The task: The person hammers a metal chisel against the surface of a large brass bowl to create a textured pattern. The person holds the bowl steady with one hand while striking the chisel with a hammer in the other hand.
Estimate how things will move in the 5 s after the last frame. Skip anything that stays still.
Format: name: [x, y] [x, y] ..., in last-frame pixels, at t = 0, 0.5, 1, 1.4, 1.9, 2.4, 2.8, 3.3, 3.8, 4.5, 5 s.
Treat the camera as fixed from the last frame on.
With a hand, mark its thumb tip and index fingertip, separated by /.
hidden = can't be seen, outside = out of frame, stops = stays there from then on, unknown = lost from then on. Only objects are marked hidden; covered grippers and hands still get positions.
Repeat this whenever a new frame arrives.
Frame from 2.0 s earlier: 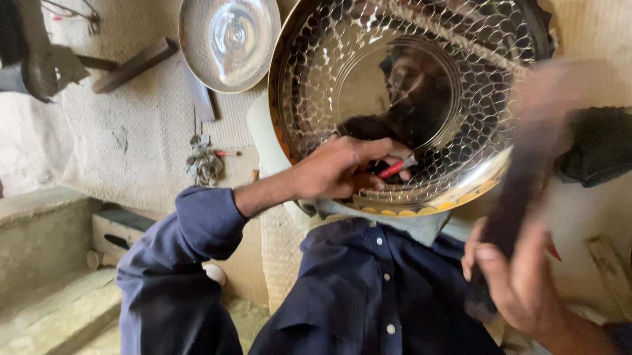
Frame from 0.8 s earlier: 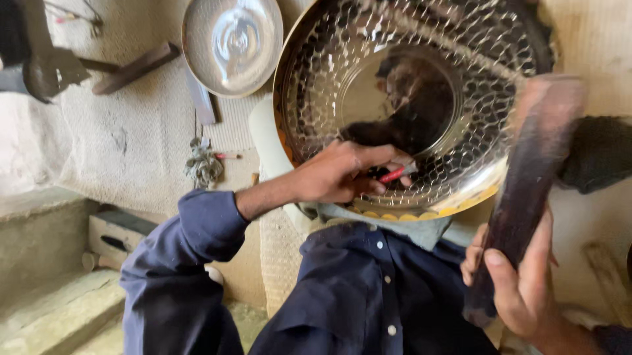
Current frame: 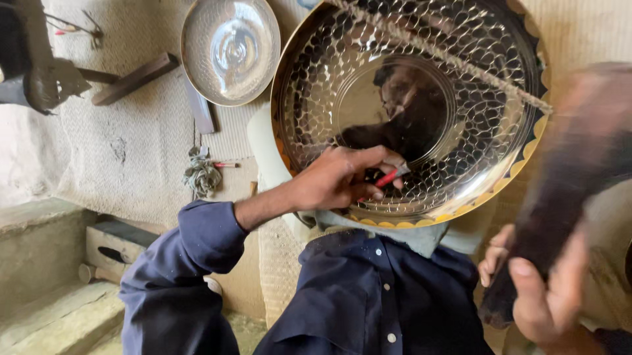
dark wooden mallet stick: [553, 197] [449, 216] [458, 219] [500, 199] [555, 247] [562, 205] [569, 225] [492, 206] [478, 206] [511, 199] [510, 201]
left hand: [378, 192]/[401, 160] [378, 192]/[407, 160] [379, 197]/[410, 169] [376, 192]/[403, 170] [382, 193]/[403, 155] [388, 204]/[408, 165] [386, 202]/[411, 170] [380, 196]/[416, 169] [376, 196]/[413, 172] stops
right hand: [514, 262]/[549, 205] [461, 263]/[473, 209] [463, 261]/[484, 206] [472, 248]/[471, 234] [504, 250]/[565, 242] [516, 260]/[533, 235] [520, 275]/[545, 235] [470, 255]/[489, 220] [473, 260]/[499, 212] [474, 254]/[480, 238] [473, 255]/[478, 247]

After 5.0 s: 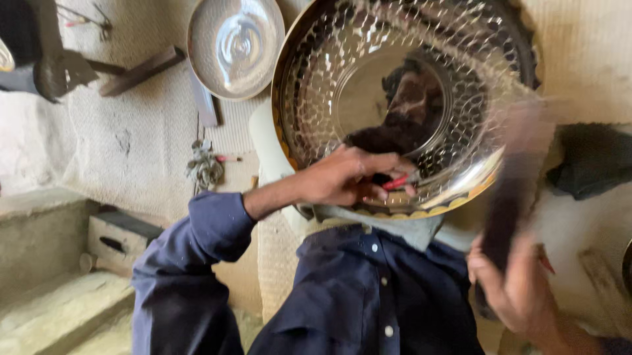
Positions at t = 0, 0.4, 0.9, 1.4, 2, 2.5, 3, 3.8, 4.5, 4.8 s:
red-handled metal chisel: [399, 182] [398, 189] [386, 176] [369, 148] [380, 159] [382, 160] [385, 162] [388, 157] [392, 156] [387, 163]
dark wooden mallet stick: [510, 202] [508, 210] [466, 217] [547, 189] [516, 164] [464, 161] [458, 166] [496, 136] [515, 130] [459, 167]
left hand: [372, 193]/[417, 171] [365, 197]/[413, 174] [379, 187]/[407, 166] [374, 169]/[368, 130] [386, 174]/[384, 144] [384, 173]/[386, 139] [387, 177]/[389, 144] stops
right hand: [472, 255]/[477, 247] [486, 259]/[496, 216] [462, 268]/[500, 221] [484, 219]/[522, 213] [509, 212]/[565, 165] [520, 216]/[495, 162] [523, 219]/[496, 163] [522, 202]/[538, 134] [525, 197]/[554, 129] [529, 217]/[488, 164]

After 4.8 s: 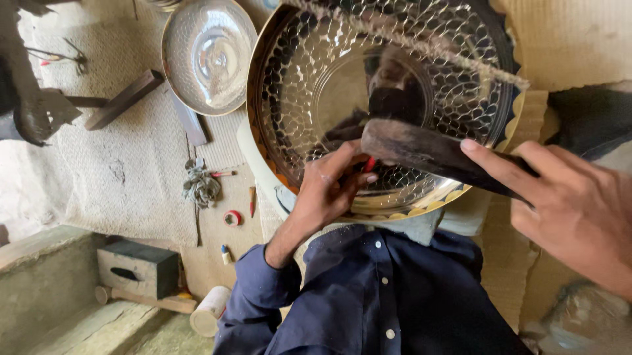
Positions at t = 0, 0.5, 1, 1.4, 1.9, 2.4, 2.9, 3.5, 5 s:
red-handled metal chisel: [370, 164] [371, 165] [373, 166] [372, 166] [374, 167] [338, 168] [223, 110] [235, 103] [178, 119]
dark wooden mallet stick: [444, 158] [445, 157] [458, 156] [449, 159] [452, 159] [471, 166] [488, 242] stops
large patterned brass bowl: [384, 95] [384, 95] [384, 95] [384, 95] [384, 95] [384, 95] [384, 95] [371, 97] [379, 96]
left hand: [370, 175]/[374, 144] [368, 176]/[376, 146] [369, 179]/[377, 146] [372, 180]/[375, 149] [370, 182]/[381, 146] [346, 178]/[346, 149] [234, 108]/[210, 95] [244, 110]/[227, 94] [204, 118]/[162, 110]
right hand: [524, 198]/[475, 149] [519, 199]/[477, 147] [507, 203]/[501, 138] [524, 206]/[484, 153] [513, 203]/[493, 140] [509, 202]/[516, 151] [489, 238]/[495, 217] [336, 265]/[334, 195] [520, 220]/[510, 216]

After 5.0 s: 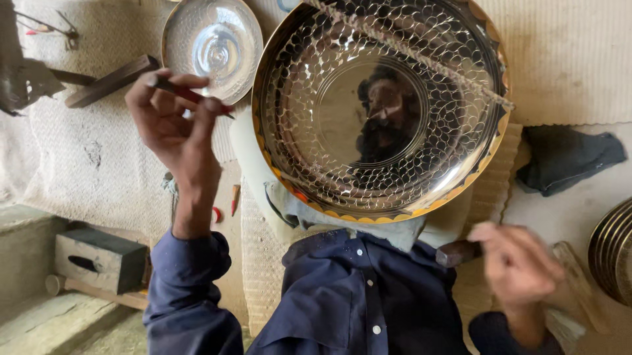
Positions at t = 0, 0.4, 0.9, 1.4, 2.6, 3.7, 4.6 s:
red-handled metal chisel: [188, 95] [363, 167] [372, 167] [376, 170] [379, 172] [380, 173] [382, 177]
dark wooden mallet stick: [464, 251] [473, 247] [548, 194] [498, 169] [440, 181] [499, 160] [432, 187]
left hand: [213, 99]/[174, 83] [362, 186]/[372, 151] [367, 190]/[380, 149] [370, 189]/[385, 150] [371, 191]/[389, 150] [373, 190]/[387, 154] [376, 195]/[395, 160]
right hand: [494, 229]/[486, 226] [490, 254]/[486, 229] [544, 262]/[524, 237] [483, 234]/[486, 189] [469, 241]/[474, 174] [488, 224]/[505, 165] [462, 248]/[471, 185]

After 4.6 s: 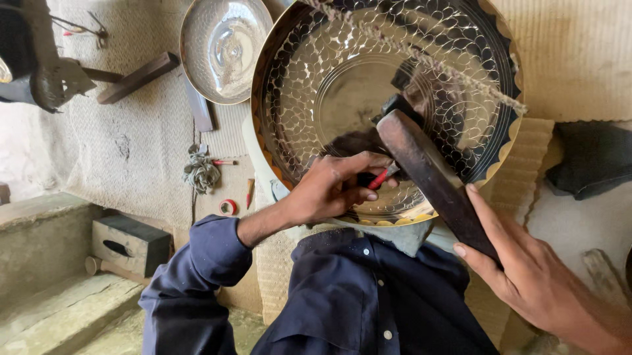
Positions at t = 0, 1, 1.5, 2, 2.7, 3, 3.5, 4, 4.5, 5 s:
red-handled metal chisel: [382, 177] [383, 177] [382, 176] [380, 172] [383, 177] [381, 183] [378, 174] [365, 168] [389, 170] [392, 182]
dark wooden mallet stick: [437, 187] [440, 185] [580, 164] [542, 155] [445, 181] [430, 191] [446, 185] [455, 179] [553, 201] [576, 272]
left hand: [376, 195]/[395, 159] [374, 195]/[393, 159] [375, 195]/[394, 160] [373, 189]/[393, 155] [372, 194]/[395, 160] [374, 199]/[397, 167] [368, 189]/[391, 158] [370, 179]/[383, 152] [382, 187]/[402, 156] [380, 193]/[408, 167]
right hand: [467, 252]/[478, 186] [468, 250]/[481, 184] [533, 233]/[532, 211] [514, 229]/[547, 162] [470, 252]/[485, 194] [460, 258]/[471, 198] [466, 249]/[493, 188] [474, 246]/[504, 189] [472, 228]/[519, 215] [524, 259]/[607, 253]

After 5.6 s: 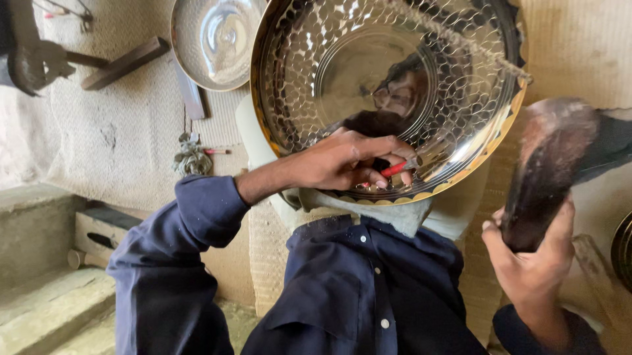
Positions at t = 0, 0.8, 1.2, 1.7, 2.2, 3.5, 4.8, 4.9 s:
red-handled metal chisel: [397, 169] [396, 168] [396, 156] [394, 160] [395, 158] [393, 163] [387, 151] [385, 128]
dark wooden mallet stick: [543, 173] [464, 178] [511, 169] [575, 185] [488, 158] [460, 169] [476, 167] [517, 169]
left hand: [370, 173]/[409, 156] [378, 175]/[415, 158] [384, 170]/[409, 143] [388, 176]/[407, 145] [386, 175]/[406, 144] [381, 171]/[405, 152] [390, 164]/[403, 138] [382, 146]/[398, 116]
right hand: [497, 220]/[562, 176] [500, 224]/[497, 178] [503, 212]/[545, 176] [512, 207]/[563, 179] [504, 201]/[527, 152] [502, 212]/[493, 161] [495, 216]/[516, 166] [482, 211]/[531, 172]

